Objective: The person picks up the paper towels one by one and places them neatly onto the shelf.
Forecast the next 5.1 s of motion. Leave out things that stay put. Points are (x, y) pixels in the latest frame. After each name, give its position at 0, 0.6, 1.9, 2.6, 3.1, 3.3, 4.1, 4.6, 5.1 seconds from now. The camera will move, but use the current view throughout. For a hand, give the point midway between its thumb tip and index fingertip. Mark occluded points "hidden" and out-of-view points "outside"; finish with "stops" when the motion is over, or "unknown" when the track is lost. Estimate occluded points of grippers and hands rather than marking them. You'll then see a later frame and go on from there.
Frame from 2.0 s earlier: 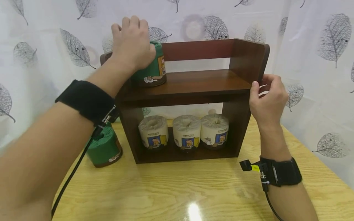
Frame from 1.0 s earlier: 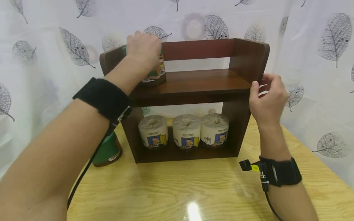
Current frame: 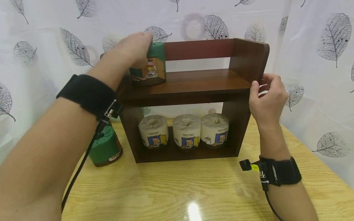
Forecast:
green wrapped paper roll: (104, 147) (104, 147) (104, 147) (104, 147) (104, 147) (104, 147) (106, 146) (106, 145) (105, 134)
left hand: (148, 53) (148, 51) (112, 80) (99, 107) (104, 117) (106, 123) (112, 135) (110, 132) (106, 120)

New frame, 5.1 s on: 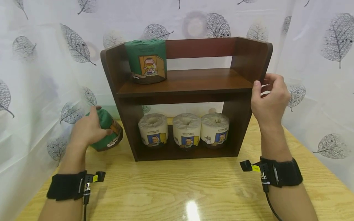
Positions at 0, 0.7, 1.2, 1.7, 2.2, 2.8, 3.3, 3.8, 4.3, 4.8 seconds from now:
green wrapped paper roll: (103, 131) (84, 101) (53, 90) (66, 71) (93, 32) (153, 15) (192, 26) (189, 54) (185, 62) (185, 63)
left hand: (105, 118) (83, 95) (47, 92) unknown

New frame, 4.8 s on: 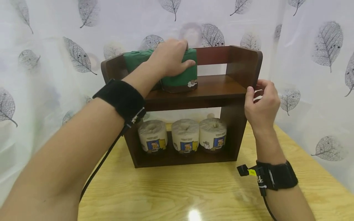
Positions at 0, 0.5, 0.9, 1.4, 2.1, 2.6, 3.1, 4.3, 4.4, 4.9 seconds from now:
left hand: (189, 58) (188, 55) (182, 54) (196, 45) (191, 58) (186, 59) (181, 40) (96, 30) (91, 36) (90, 83)

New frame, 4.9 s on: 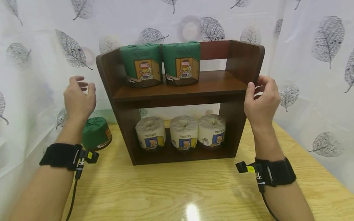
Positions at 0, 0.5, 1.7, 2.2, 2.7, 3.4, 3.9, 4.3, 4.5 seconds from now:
green wrapped paper roll: (96, 134) (96, 134) (96, 135) (97, 132) (103, 137) (99, 143) stops
left hand: (85, 79) (97, 116) (99, 126) (100, 123) (106, 127) (105, 127) (91, 140) (96, 137) (98, 135)

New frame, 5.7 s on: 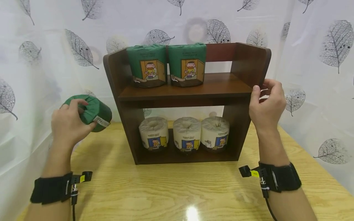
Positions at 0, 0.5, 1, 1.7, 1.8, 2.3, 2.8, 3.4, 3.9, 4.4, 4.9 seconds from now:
green wrapped paper roll: (88, 114) (71, 96) (53, 86) (104, 71) (111, 67) (139, 57) (178, 48) (230, 43) (233, 55) (228, 64) (227, 64)
left hand: (88, 113) (77, 102) (66, 105) (110, 94) (117, 90) (145, 75) (180, 64) (232, 51) (238, 48) (235, 46) (234, 42)

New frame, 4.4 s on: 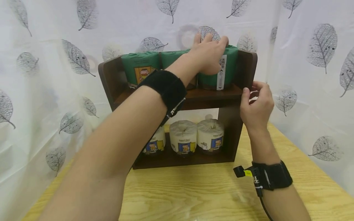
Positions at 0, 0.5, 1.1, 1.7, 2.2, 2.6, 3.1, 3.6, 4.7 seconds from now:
left hand: (223, 51) (222, 47) (185, 55) (114, 97) (103, 102) (113, 107) (120, 112) stops
right hand: (250, 85) (250, 85) (250, 86) (250, 86) (250, 86) (245, 82) (223, 67) (207, 34) (210, 50)

